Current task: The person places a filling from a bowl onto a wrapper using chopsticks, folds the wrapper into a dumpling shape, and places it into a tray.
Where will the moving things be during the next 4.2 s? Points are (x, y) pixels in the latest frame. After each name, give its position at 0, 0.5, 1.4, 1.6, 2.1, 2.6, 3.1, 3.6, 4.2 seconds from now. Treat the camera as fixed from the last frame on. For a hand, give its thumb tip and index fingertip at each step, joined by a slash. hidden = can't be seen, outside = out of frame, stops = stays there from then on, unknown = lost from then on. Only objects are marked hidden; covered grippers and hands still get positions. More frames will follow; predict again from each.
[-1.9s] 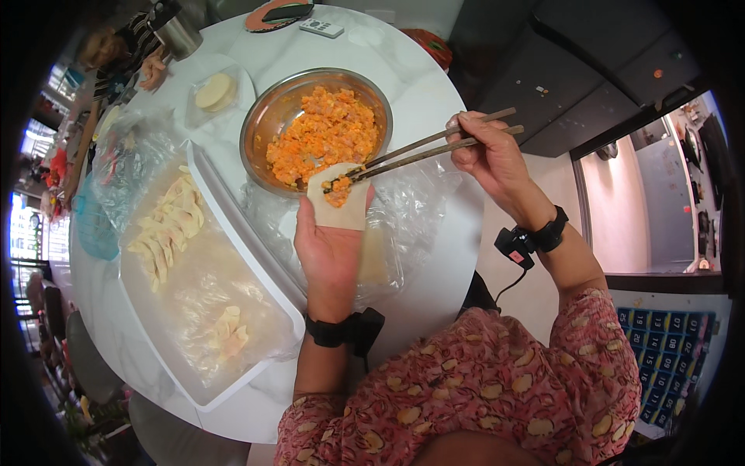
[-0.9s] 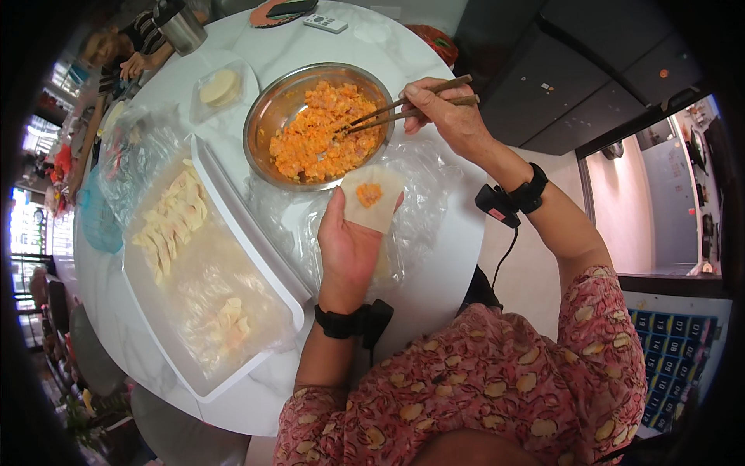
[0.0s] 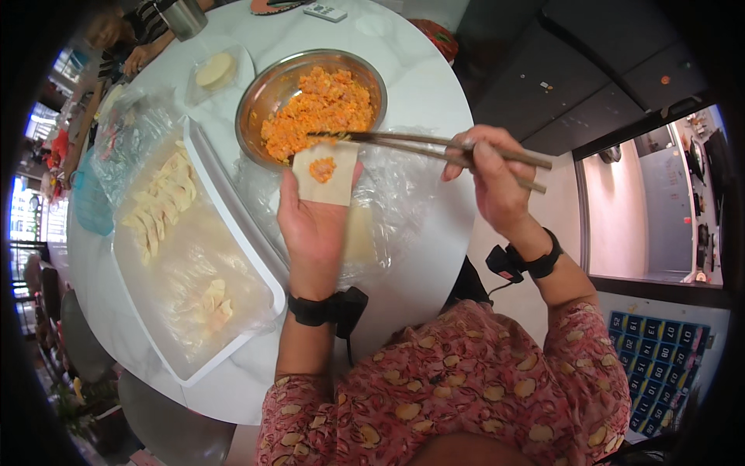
pair of dark wooden chopsticks: (428, 147) (395, 93) (401, 98) stops
square dumpling wrapper: (325, 174) (342, 180) (424, 288) (422, 295) (419, 301) (411, 293) (414, 291) (417, 286) (411, 292)
left hand: (289, 172)/(312, 145) (305, 179)/(330, 148) (405, 284)/(426, 258) (403, 282)/(424, 262) (402, 277)/(428, 268) (411, 284)/(415, 262) (412, 287)/(419, 261) (419, 291)/(421, 264) (406, 290)/(412, 267)
right hand: (476, 147)/(457, 139) (401, 75)/(397, 83) (433, 254)/(427, 254) (435, 274)/(429, 268) (436, 288)/(432, 287) (438, 307)/(430, 308) (440, 304)/(447, 306) (439, 278)/(438, 266) (446, 297)/(440, 299)

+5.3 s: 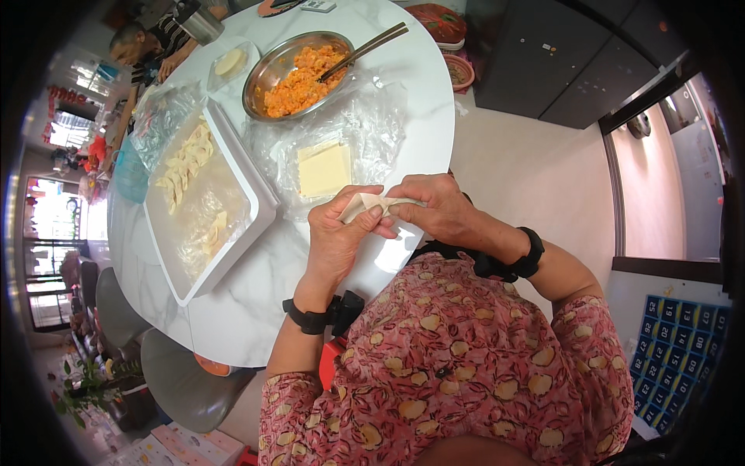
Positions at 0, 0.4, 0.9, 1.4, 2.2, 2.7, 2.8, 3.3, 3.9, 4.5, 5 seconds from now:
square dumpling wrapper: (375, 205) (368, 201) (356, 173) (363, 179) (374, 200) (384, 209) (385, 211) (392, 214) (393, 217) (396, 222) (371, 203)
left hand: (381, 207)/(384, 191) (374, 205)/(378, 187) (363, 191)/(366, 169) (355, 187)/(362, 166) (375, 201)/(372, 190) (370, 204)/(375, 190) (372, 203)/(375, 188) (378, 208)/(366, 189) (391, 218)/(370, 189) (386, 217)/(383, 197) (369, 207)/(371, 188)
right hand: (397, 211)/(391, 200) (397, 207)/(399, 214) (390, 185)/(390, 195) (392, 180)/(386, 186) (390, 202)/(393, 203) (387, 199)/(388, 193) (386, 201)/(383, 197) (387, 206)/(388, 205) (389, 203)/(393, 207) (392, 201)/(400, 199) (393, 166)/(391, 186)

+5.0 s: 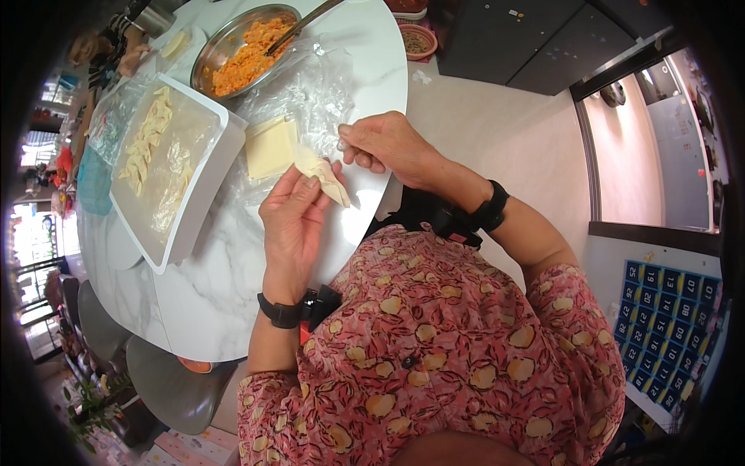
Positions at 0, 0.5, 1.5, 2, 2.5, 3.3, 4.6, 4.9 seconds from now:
square dumpling wrapper: (320, 174) (305, 167) (308, 175) (94, 240) (149, 134) (183, 120) (158, 103) (158, 103)
left hand: (316, 177)/(320, 158) (299, 174)/(305, 153) (302, 170)/(307, 165) (99, 228)/(108, 221) (147, 124)/(143, 131) (184, 108)/(176, 118) (260, 257)/(255, 228) (266, 228)/(258, 201)
right hand: (340, 131)/(341, 154) (326, 182)/(339, 187) (327, 181)/(342, 184) (354, 152)/(346, 154) (384, 140)/(377, 144) (386, 149)/(378, 149) (344, 128)/(342, 127) (297, 102)/(293, 99)

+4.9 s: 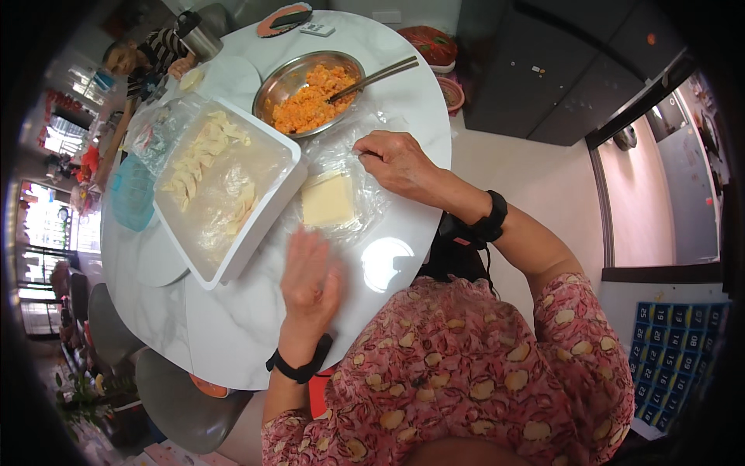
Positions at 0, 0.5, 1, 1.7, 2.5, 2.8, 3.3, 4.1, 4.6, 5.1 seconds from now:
square dumpling wrapper: hidden (323, 201) (323, 201) (323, 201) (323, 201) (323, 201) (317, 200) (328, 214) (350, 160) (348, 129)
left hand: (329, 267)/(326, 242) (229, 261)/(221, 245) (221, 277)/(214, 261) (244, 256)/(233, 243) (290, 237)/(273, 207) (287, 238)/(268, 211) (282, 239)/(264, 216) (306, 209)/(337, 198) (320, 168)/(352, 144) (343, 135)/(359, 125)
right hand: (368, 156)/(362, 152) (344, 178)/(341, 173) (365, 166)/(361, 159) (371, 77)/(368, 76) (344, 219)/(337, 202) (338, 223)/(334, 205) (334, 218)/(336, 215) (340, 235)/(334, 231) (422, 91)/(420, 93) (368, 51)/(366, 60)

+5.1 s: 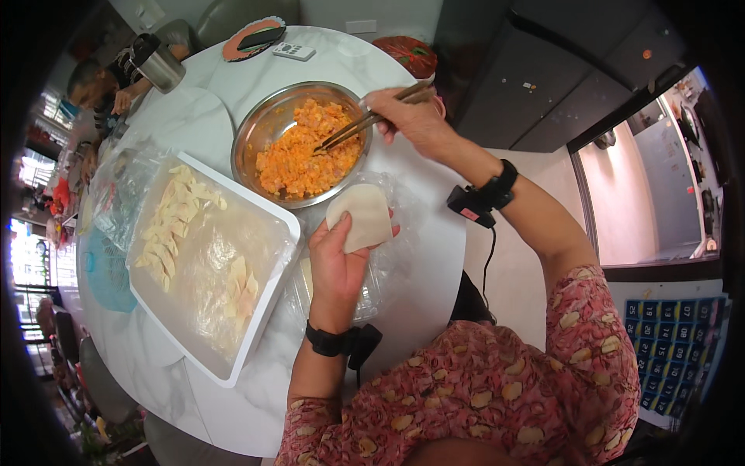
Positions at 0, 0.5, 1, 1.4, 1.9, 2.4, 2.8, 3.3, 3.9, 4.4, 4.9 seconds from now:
pair of dark wooden chopsticks: (372, 116) (392, 107) (383, 115) (379, 122) (370, 112) (357, 117) (364, 118) (424, 171) (447, 185) (450, 172) (450, 170)
square dumpling wrapper: (361, 217) (335, 218) (331, 220) (336, 219) (336, 220) (335, 219) (335, 219) (343, 222) (353, 219) stops
left hand: (349, 213)/(364, 193) (315, 222)/(328, 201) (313, 229)/(327, 207) (317, 226)/(331, 203) (320, 226)/(336, 205) (320, 226)/(336, 205) (321, 223)/(335, 200) (310, 218)/(337, 191) (320, 215)/(348, 190) stops
right hand: (372, 96)/(366, 104) (398, 86)/(389, 93) (394, 94)/(387, 105) (391, 101)/(386, 114) (384, 90)/(376, 96) (365, 94)/(361, 105) (383, 92)/(378, 105) (462, 132)/(448, 146) (488, 150)/(471, 158) (502, 139)/(482, 147) (509, 136)/(486, 139)

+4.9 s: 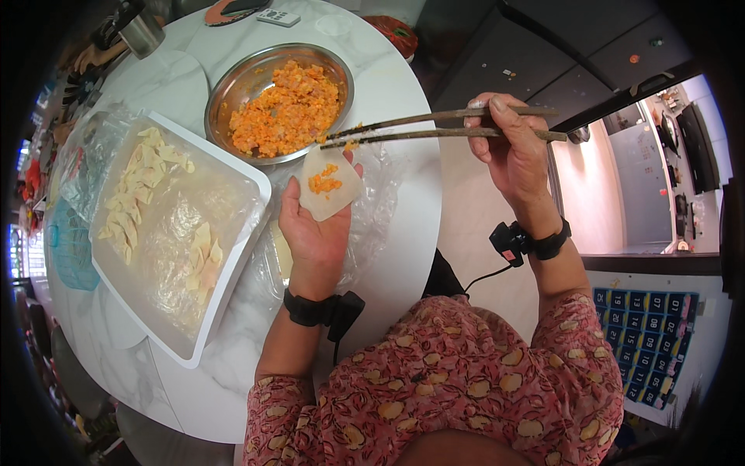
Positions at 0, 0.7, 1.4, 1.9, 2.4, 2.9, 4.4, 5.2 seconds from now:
pair of dark wooden chopsticks: (440, 125) (360, 77) (386, 82) (404, 128) (382, 71) (361, 92) stops
square dumpling wrapper: (328, 183) (327, 185) (325, 182) (319, 180) (325, 181) (337, 194) (381, 269) (386, 265)
left hand: (294, 179)/(322, 152) (293, 182)/(322, 158) (294, 181)/(320, 156) (278, 181)/(309, 152) (284, 179)/(319, 151) (280, 192)/(330, 157) (374, 263)/(372, 228) (380, 266)/(381, 228)
right hand: (499, 100)/(475, 101) (364, 56)/(358, 66) (408, 58)/(402, 68) (445, 89)/(432, 105) (389, 54)/(384, 60) (425, 138)/(423, 139) (418, 270)/(416, 268) (413, 276)/(414, 272)

